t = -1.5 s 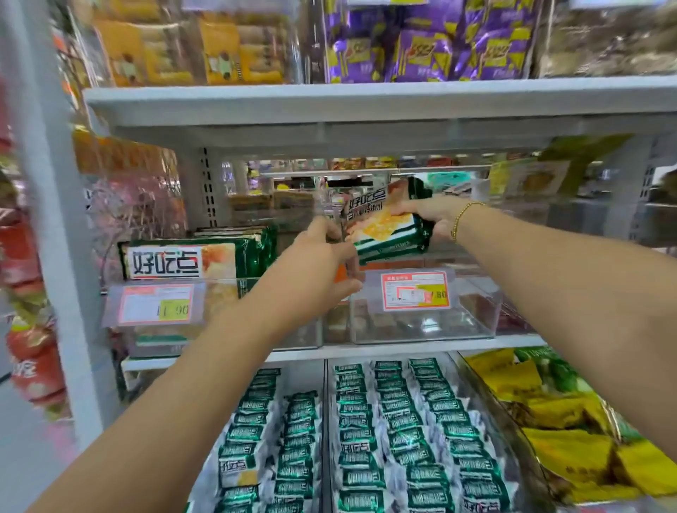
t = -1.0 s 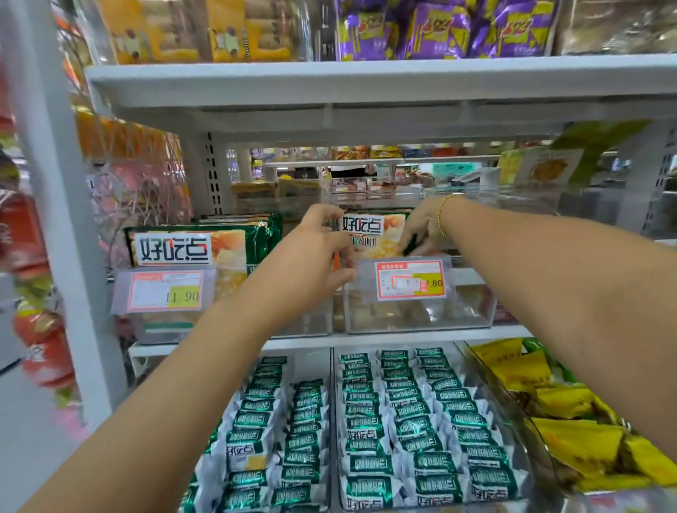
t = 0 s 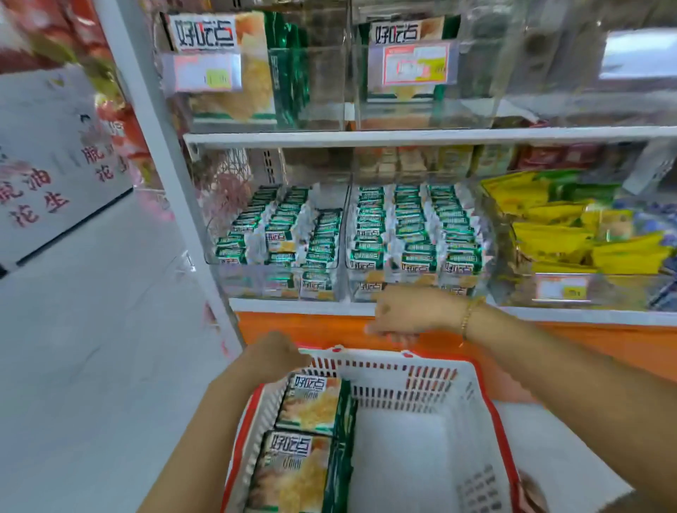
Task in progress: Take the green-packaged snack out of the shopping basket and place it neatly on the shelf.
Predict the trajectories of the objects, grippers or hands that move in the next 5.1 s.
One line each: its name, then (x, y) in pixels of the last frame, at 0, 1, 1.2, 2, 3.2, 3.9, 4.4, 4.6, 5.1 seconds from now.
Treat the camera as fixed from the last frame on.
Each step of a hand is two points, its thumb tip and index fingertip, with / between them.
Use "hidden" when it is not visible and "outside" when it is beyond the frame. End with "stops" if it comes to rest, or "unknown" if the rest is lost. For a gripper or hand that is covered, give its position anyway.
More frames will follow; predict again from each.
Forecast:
green cracker packs: (299, 473) (300, 460) (337, 373) outside (400, 37) stops
green cracker packs: (315, 402) (315, 402) (315, 402) (315, 402) (315, 402) (314, 403) (309, 398) (315, 391) (401, 174)
left hand: (309, 356)/(286, 364) (261, 421)/(240, 441) (272, 308)/(262, 336) (368, 57)/(348, 36) (334, 173)/(318, 198) (271, 408)/(262, 400) (270, 404)/(263, 395) (288, 396)/(270, 395) (360, 150)/(358, 195)
right hand: (364, 330)/(390, 345) (294, 460)/(311, 449) (343, 383)/(339, 361) outside (373, 59)/(403, 76) (318, 399)/(335, 408) (302, 395)/(319, 400) (314, 391)/(326, 392) (425, 194)/(413, 190)

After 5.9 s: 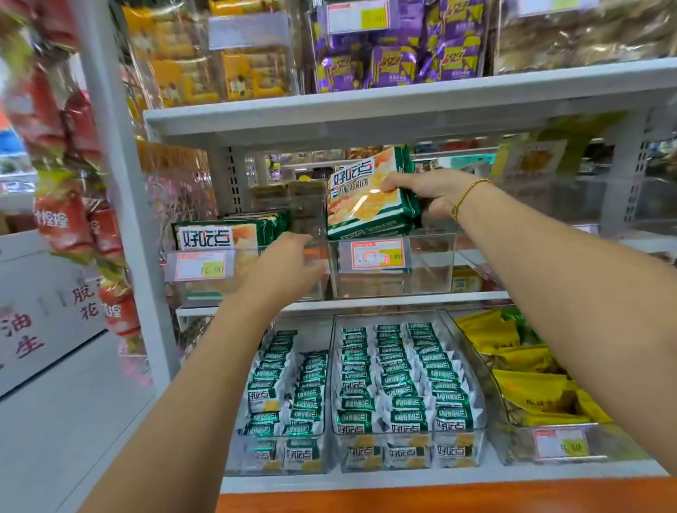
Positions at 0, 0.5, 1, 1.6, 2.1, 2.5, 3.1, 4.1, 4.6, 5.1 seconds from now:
green cracker packs: (371, 194) (374, 253) stops
green cracker packs: outside outside outside outside outside (399, 474) (600, 116) (466, 204) (468, 216) (469, 228)
left hand: (326, 258)/(312, 230) (328, 272)/(309, 231) outside outside outside (363, 485)/(357, 459) (514, 223)/(510, 182) (478, 239)/(463, 227) (477, 241)/(465, 229) (489, 218)/(476, 222)
right hand: (380, 196)/(384, 198) (382, 235)/(405, 223) outside outside outside (422, 486)/(404, 457) (629, 97)/(602, 107) (470, 205)/(471, 207) unknown

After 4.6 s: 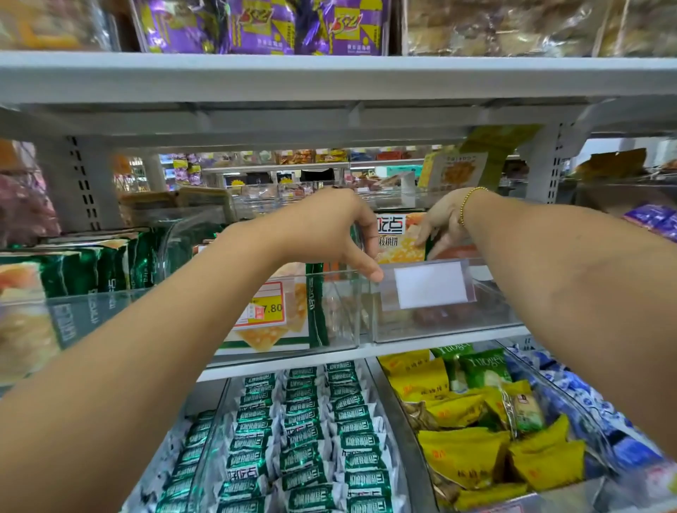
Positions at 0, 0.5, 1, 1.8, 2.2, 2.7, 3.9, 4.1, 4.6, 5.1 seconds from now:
green cracker packs: outside outside outside outside outside outside (554, 54) (496, 128) (436, 206) (421, 267)
left hand: (389, 278)/(374, 260) (398, 251)/(382, 255) outside outside outside outside (423, 162)/(364, 172) (451, 172)/(419, 179) (433, 168)/(449, 185) (438, 209)/(412, 198)

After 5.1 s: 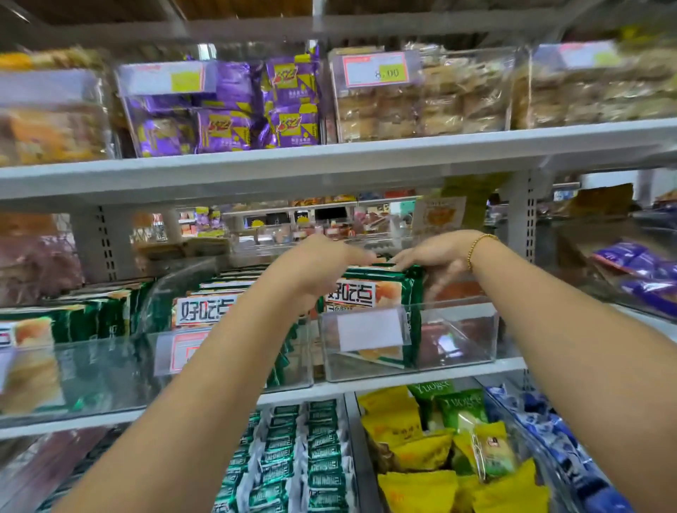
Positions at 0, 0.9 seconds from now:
left hand: (370, 264)/(356, 252) (363, 298)/(352, 273)
right hand: (392, 275)/(388, 277) (381, 255)/(381, 261)

